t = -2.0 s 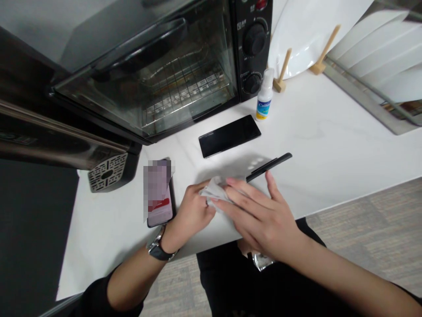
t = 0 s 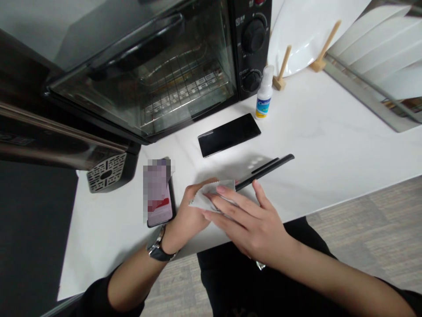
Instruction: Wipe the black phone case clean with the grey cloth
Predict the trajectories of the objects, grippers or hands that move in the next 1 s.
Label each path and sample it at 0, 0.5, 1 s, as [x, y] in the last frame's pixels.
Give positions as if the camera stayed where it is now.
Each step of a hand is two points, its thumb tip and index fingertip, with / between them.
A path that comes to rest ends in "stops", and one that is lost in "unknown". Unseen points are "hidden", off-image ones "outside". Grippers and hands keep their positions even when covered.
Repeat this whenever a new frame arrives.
grey cloth: [211, 196] [269, 163] [217, 192]
right hand: [226, 221]/[202, 214] [263, 189]/[261, 161] [234, 214]/[211, 199]

